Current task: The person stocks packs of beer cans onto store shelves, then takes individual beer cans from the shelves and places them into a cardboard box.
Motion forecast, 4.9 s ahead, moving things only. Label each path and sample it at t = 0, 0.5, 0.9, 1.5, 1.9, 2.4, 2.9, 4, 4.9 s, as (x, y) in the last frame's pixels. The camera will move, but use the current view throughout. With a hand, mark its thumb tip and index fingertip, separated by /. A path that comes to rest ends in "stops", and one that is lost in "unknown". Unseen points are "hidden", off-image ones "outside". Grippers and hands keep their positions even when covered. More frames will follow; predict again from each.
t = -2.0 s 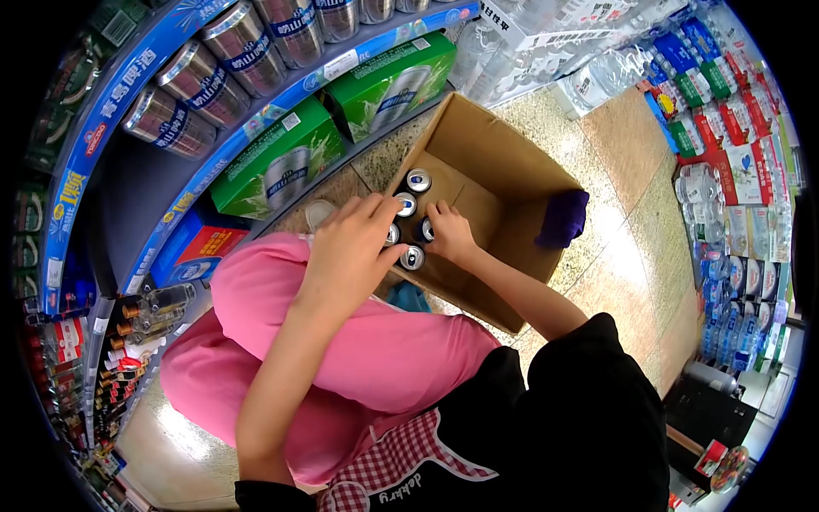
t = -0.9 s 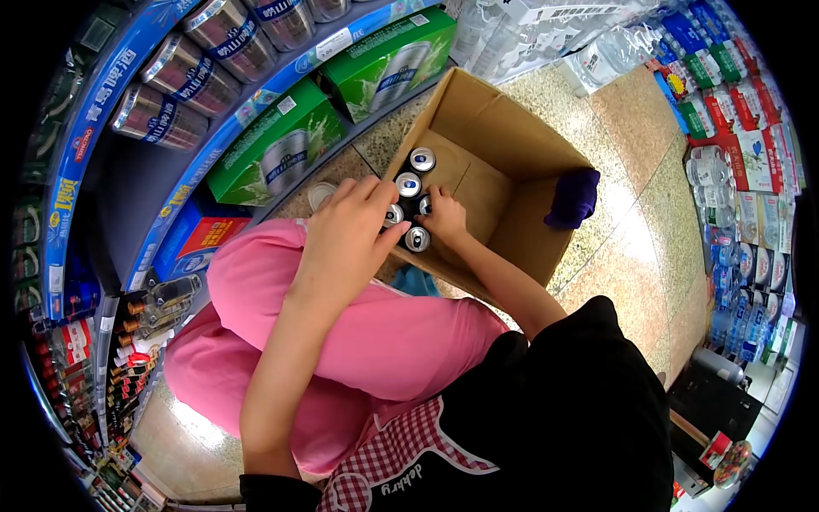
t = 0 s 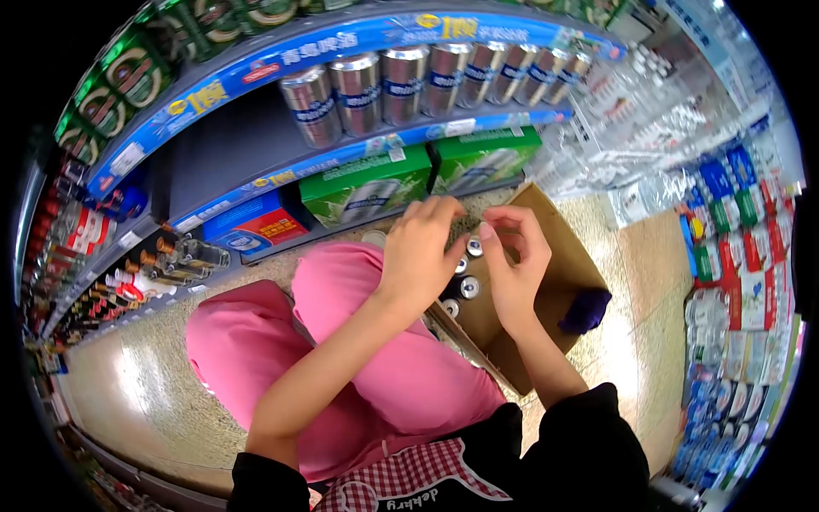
silver beer can with blue band: (311, 106) (311, 106) (315, 95) (322, 127) (329, 133) (468, 179) (529, 262) (485, 266) (489, 267)
left hand: (464, 237)/(457, 214) (321, 114)/(278, 103) (327, 94)/(289, 75) (318, 142)/(293, 111) (319, 153)/(300, 114) (431, 198)/(439, 145) (499, 288)/(513, 240) (471, 282)/(478, 257) (475, 282)/(479, 258)
right hand: (481, 226)/(488, 213) (404, 221)/(409, 200) (378, 225)/(384, 196) (306, 157)/(313, 89) (311, 162)/(315, 102) (440, 206)/(451, 133) (518, 279)/(534, 241) (473, 274)/(494, 260) (479, 268)/(499, 257)

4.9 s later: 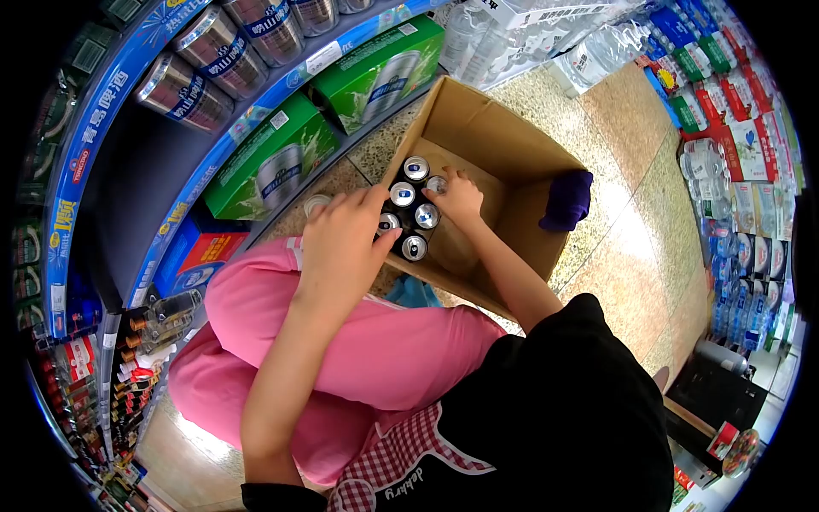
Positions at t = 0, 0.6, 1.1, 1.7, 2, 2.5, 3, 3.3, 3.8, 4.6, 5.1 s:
silver beer can with blue band: (184, 92) (184, 92) (176, 96) (169, 96) (155, 125) (155, 131) (417, 175) (475, 204) (474, 187) (442, 160) (442, 163)
left hand: (392, 231)/(383, 202) (340, 177)/(313, 150) (196, 89)/(147, 111) (191, 88)/(142, 105) (195, 111)/(142, 127) (181, 143)/(129, 132) (401, 200)/(384, 143) (445, 235)/(448, 172) (431, 238)/(432, 191) (421, 221)/(417, 183) (387, 167)/(371, 150)
right hand: (426, 193)/(446, 170) (389, 139)/(389, 120) (280, 211)/(272, 181) (255, 192)/(249, 152) (170, 158)/(155, 84) (165, 175)/(136, 101) (401, 207)/(416, 131) (461, 227)/(482, 181) (469, 199)/(488, 172) (432, 173)/(450, 148) (436, 173)/(448, 151)

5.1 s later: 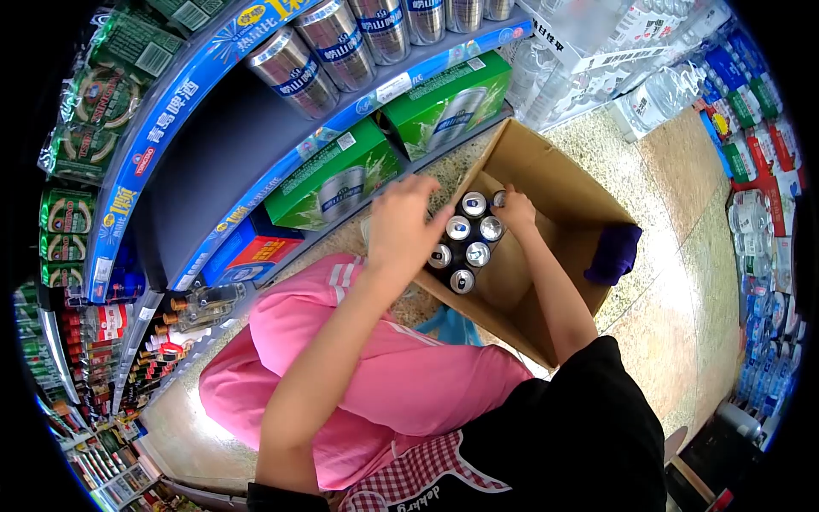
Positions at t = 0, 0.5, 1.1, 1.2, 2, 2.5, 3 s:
silver beer can with blue band: (293, 76) (293, 76) (289, 71) (289, 72) (296, 113) (317, 105) (523, 218)
left hand: (447, 208)/(433, 189) (310, 97)/(252, 103) (306, 51)/(271, 53) (310, 53)/(266, 54) (323, 112)/(273, 99) (323, 119)/(280, 83) (510, 240)/(510, 189)
right hand: (492, 210)/(506, 189) (502, 215)/(515, 193) (495, 222)/(506, 193) (491, 214)/(501, 184) (310, 137)/(279, 83) (321, 142)/(296, 72) (508, 240)/(526, 186)

